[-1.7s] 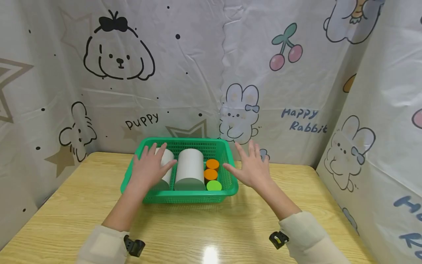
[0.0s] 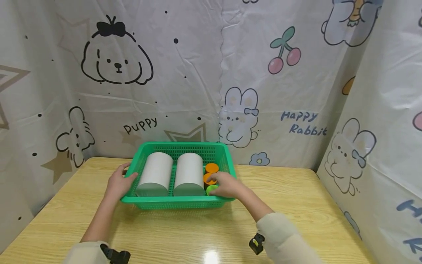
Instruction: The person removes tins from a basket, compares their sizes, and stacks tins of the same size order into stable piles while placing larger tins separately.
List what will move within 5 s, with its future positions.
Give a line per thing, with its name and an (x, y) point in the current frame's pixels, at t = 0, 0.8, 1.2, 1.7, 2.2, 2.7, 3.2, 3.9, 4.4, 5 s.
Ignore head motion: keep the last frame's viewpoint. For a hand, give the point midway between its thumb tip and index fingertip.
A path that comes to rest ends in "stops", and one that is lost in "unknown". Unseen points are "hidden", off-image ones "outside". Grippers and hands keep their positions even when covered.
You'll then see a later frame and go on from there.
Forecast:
small green tin: (212, 191) (210, 191) (209, 191) (209, 188) (209, 182) (216, 175) (226, 171) (243, 168) (250, 171) (254, 173)
right hand: (208, 187) (207, 190) (209, 190) (207, 188) (206, 183) (211, 175) (220, 171) (236, 168) (243, 169) (249, 170)

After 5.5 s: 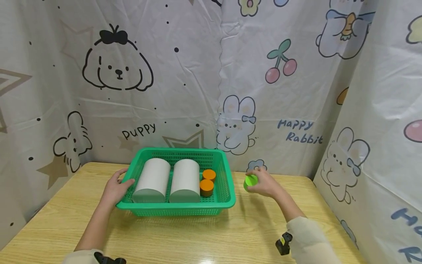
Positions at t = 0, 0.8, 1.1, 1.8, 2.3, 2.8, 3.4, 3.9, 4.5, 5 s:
small green tin: (251, 182) (249, 185) (247, 185) (240, 185) (238, 185) (238, 185) (238, 185) (240, 189) stops
right hand: (246, 180) (245, 183) (242, 184) (236, 183) (233, 183) (232, 183) (233, 179) (237, 170) (228, 167) (216, 173)

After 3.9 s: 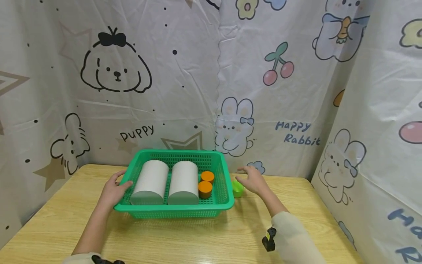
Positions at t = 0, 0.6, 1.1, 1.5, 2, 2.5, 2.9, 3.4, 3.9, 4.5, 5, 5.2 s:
right hand: (235, 172) (226, 169) (214, 175) (207, 179) (201, 185) (200, 187) (199, 187) (200, 188) (199, 189) (199, 190) (201, 187) (202, 184)

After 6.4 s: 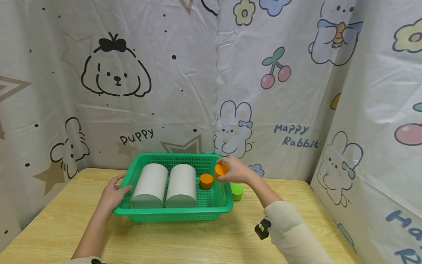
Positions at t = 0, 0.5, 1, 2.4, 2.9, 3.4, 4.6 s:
small orange tin: (222, 172) (232, 170) (239, 173) (239, 184) stops
right hand: (217, 171) (227, 170) (235, 172) (235, 182) (233, 183) (232, 183) (232, 178)

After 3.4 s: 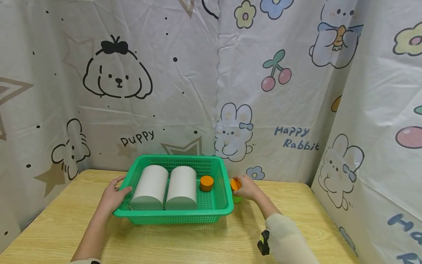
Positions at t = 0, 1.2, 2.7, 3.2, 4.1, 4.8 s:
right hand: (233, 185) (233, 180) (213, 173) (205, 176) (199, 179) (199, 180)

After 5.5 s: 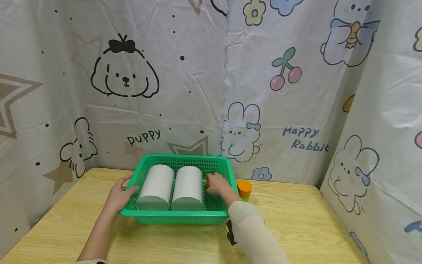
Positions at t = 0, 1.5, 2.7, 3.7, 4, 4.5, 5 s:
small orange tin: (209, 183) (209, 185) (209, 180) (211, 174) (212, 174) (215, 173) (221, 171)
right hand: (207, 182) (205, 186) (206, 180) (208, 175) (208, 174) (212, 175) (217, 172)

